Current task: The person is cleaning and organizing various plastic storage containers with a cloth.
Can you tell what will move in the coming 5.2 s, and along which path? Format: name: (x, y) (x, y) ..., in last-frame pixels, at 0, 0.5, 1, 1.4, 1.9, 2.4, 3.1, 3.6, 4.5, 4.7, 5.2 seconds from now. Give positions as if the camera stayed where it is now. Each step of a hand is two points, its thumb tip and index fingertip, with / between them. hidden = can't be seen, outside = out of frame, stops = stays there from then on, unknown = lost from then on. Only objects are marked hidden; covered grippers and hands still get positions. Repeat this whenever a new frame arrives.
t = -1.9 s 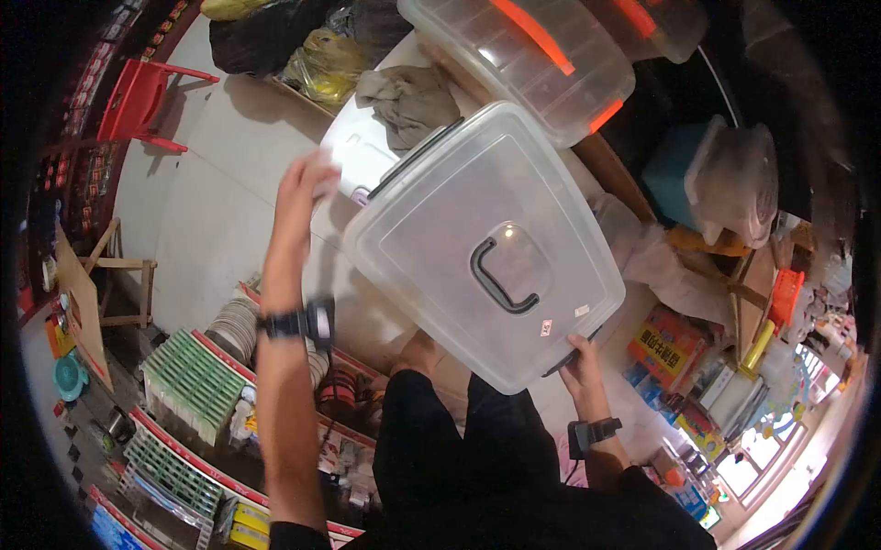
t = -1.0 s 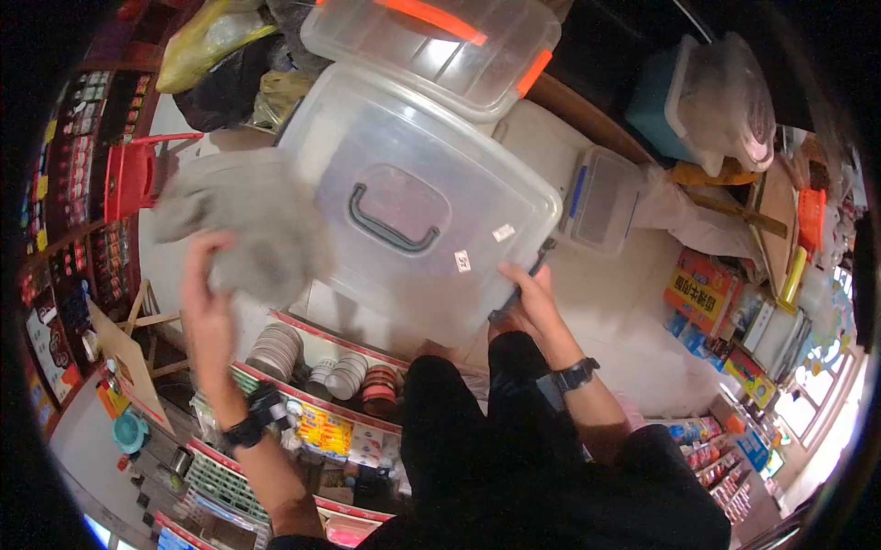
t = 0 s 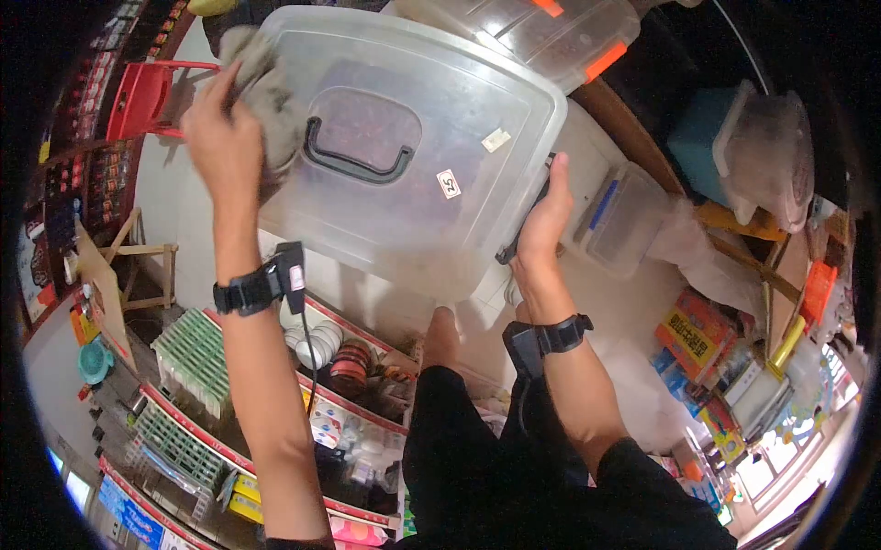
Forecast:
clear storage box with black handle: (385, 144) (365, 141) (350, 156) (334, 144) (330, 128) (345, 136) (329, 149) (326, 155) (302, 161) (302, 160) (304, 151)
grey cleaning cloth: (264, 110) (280, 188) (297, 178) (263, 85) (409, 140) (268, 190) (297, 159) (243, 196) (214, 210) (234, 181) (275, 194)
left hand: (222, 120)/(221, 85) (356, 218)/(324, 167) (304, 192)/(276, 157) (271, 47)/(253, 22) (486, 184)/(497, 143) (282, 221)/(278, 181) (337, 166)/(332, 137) (248, 196)/(231, 172) (210, 205)/(194, 189) (250, 190)/(238, 161) (340, 214)/(335, 179)
right hand: (564, 158)/(515, 164) (560, 159)/(512, 164) (554, 163)/(528, 154) (544, 163)/(517, 154) (547, 167)/(508, 155) (546, 163)/(516, 155) (541, 162)/(513, 152) (538, 164)/(535, 158) (317, 149)/(335, 115) (320, 146)/(340, 121) (329, 129)/(352, 129)

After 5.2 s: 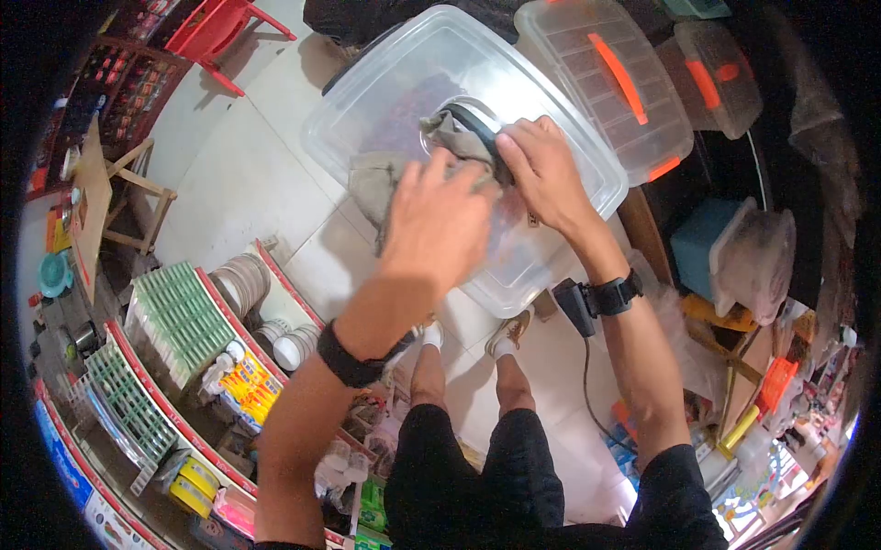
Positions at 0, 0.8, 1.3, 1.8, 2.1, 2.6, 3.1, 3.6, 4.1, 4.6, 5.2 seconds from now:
clear storage box with black handle: (465, 148) (475, 146) (496, 156) (522, 166) (538, 166) (542, 172) (508, 160) (487, 148) (512, 152) (506, 147) (505, 155)
grey cleaning cloth: (420, 172) (480, 190) (412, 280) (453, 156) (525, 227) (549, 194) (358, 119) (476, 203) (346, 81) (510, 164) (398, 146)
left hand: (478, 217)/(485, 186) (520, 185)/(491, 155) (411, 298)/(403, 250) (492, 206)/(506, 165) (583, 283)/(608, 251) (587, 258)/(605, 224) (382, 150)/(377, 114) (500, 269)/(507, 236) (361, 80)/(348, 53) (604, 208)/(611, 177) (480, 117)/(484, 78)
right hand: (503, 143)/(509, 152) (522, 145)/(513, 143) (517, 189)/(492, 155) (604, 255)/(596, 263) (597, 275)/(580, 259) (593, 249)/(579, 258) (581, 248)/(555, 257) (592, 241)/(561, 237) (591, 238)/(558, 239) (591, 239)/(560, 245) (593, 240)/(561, 238)

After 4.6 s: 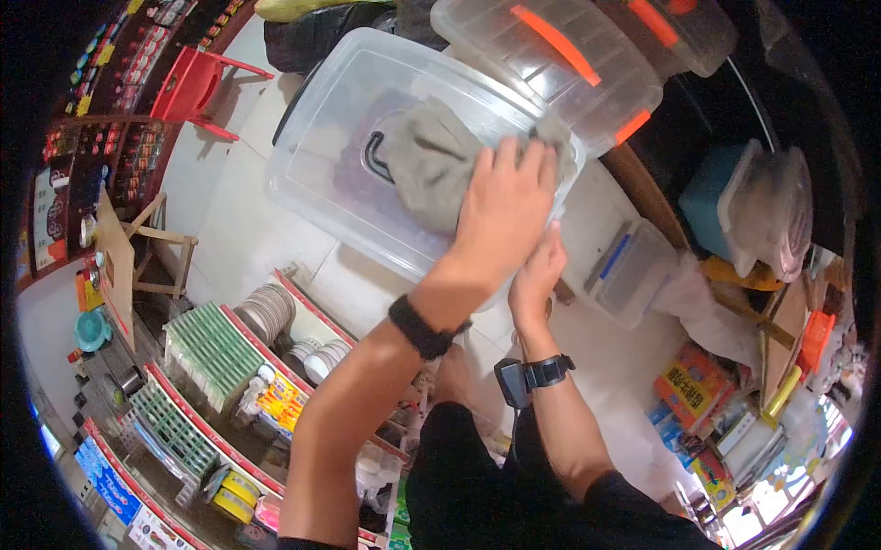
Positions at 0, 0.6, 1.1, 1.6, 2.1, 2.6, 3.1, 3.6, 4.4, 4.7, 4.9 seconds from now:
clear storage box with black handle: (420, 158) (417, 167) (396, 155) (405, 163) (437, 169) (473, 178) (457, 168) (408, 165) (481, 273) (588, 301) (651, 278)
grey cleaning cloth: (454, 165) (343, 177) (463, 166) (292, 112) (302, 277) (547, 291) (590, 203) stops
left hand: (541, 191)/(541, 156) (391, 136)/(385, 99) (539, 170)/(538, 146) (309, 108)/(317, 82) (295, 303)/(290, 277) (546, 277)/(538, 265) (417, 310)/(414, 301) (270, 102)/(283, 110) (301, 288)/(298, 309) (444, 357)/(439, 373) (539, 350)/(536, 349)
right hand: (552, 224)/(525, 235) (552, 224)/(522, 227) (541, 223)/(525, 220) (550, 219)/(523, 220) (543, 215)/(523, 226) (542, 214)/(533, 231) (543, 214)/(524, 232) (546, 214)/(540, 217) (587, 275)/(606, 252) (656, 281)/(665, 262) (690, 242)/(695, 227)

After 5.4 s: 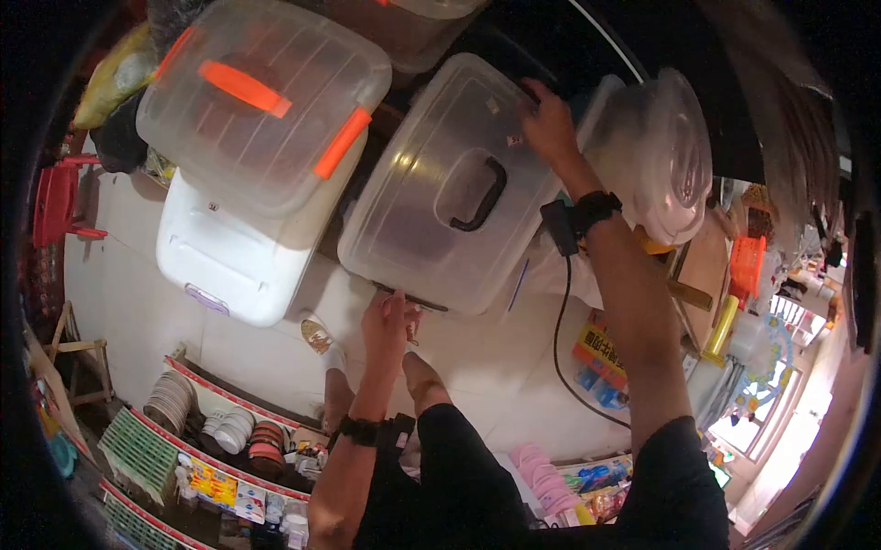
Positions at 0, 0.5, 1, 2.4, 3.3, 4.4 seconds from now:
clear storage box with black handle: (457, 186) (450, 188) (378, 396) (205, 289) stops
grey cleaning cloth: (373, 230) (373, 230) (373, 230) (388, 228) (468, 108) (486, 105)
left hand: (399, 293)/(405, 294) (403, 284)/(405, 292) (271, 451)/(256, 450) (410, 313)/(385, 276) (507, 146)/(502, 126) (505, 144)/(505, 124)
right hand: (518, 106)/(526, 82) (523, 102)/(533, 76) (510, 346)/(513, 316) (413, 241)/(416, 221) (476, 92)/(478, 67) (501, 96)/(514, 87)

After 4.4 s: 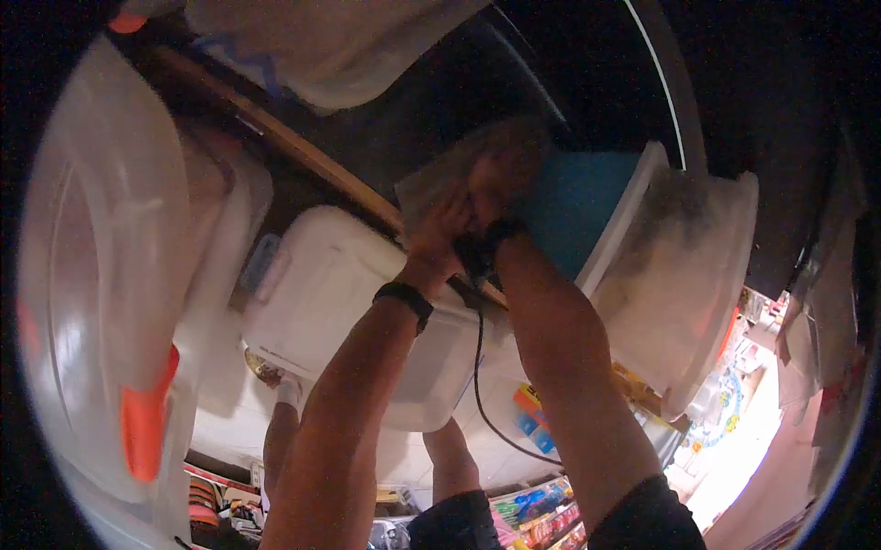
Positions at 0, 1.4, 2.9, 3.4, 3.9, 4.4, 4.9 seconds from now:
grey cleaning cloth: (468, 172) (411, 117) (443, 195) (329, 182) (485, 192) (366, 162) (390, 288)
left hand: (484, 234)/(487, 197) (468, 176)/(462, 136) (436, 263)/(444, 241) (315, 235)/(321, 207) (504, 247)/(506, 217) (356, 222)/(369, 199) (352, 307)/(387, 276)
right hand: (487, 146)/(510, 133) (421, 64)/(438, 39) (444, 207)/(472, 178) (321, 209)/(336, 164) (520, 181)/(544, 156) (370, 152)/(393, 121) (413, 251)/(392, 244)

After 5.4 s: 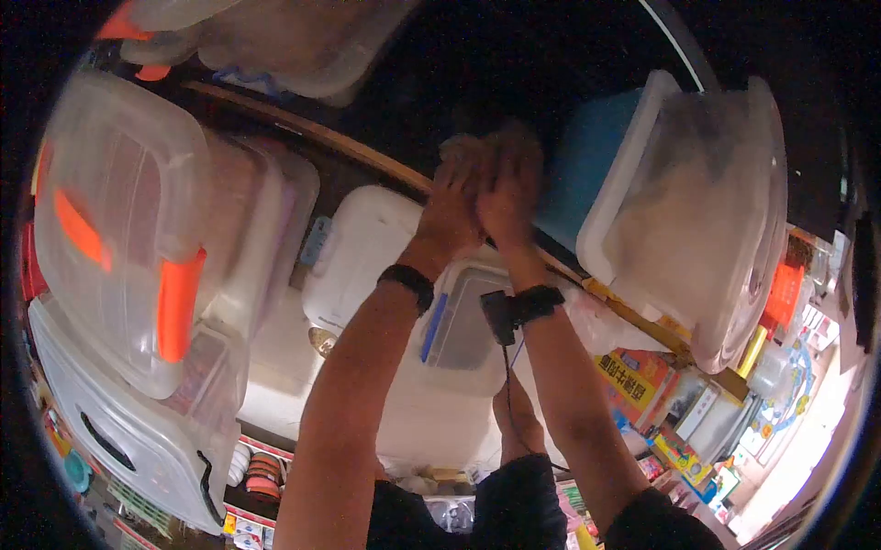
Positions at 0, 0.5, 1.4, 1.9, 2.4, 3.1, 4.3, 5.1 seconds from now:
clear storage box with black handle: (135, 433) (135, 433) (135, 433) (135, 433) (135, 433) (135, 433) (131, 444) (420, 371)
grey cleaning cloth: (485, 154) (499, 102) (450, 62) (382, 118) (400, 268) (368, 334) (368, 334) hidden
left hand: (490, 208)/(493, 161) (492, 136)/(493, 95) (431, 80)/(439, 61) (372, 189)/(377, 162) (403, 290)/(380, 270) (354, 341)/(333, 316) unknown
right hand: (481, 159)/(505, 136) (495, 116)/(525, 100) (431, 29)/(443, 7) (377, 128)/(383, 94) (408, 273)/(415, 260) (441, 371)/(434, 358) (220, 521)/(231, 497) (574, 278)/(589, 231)

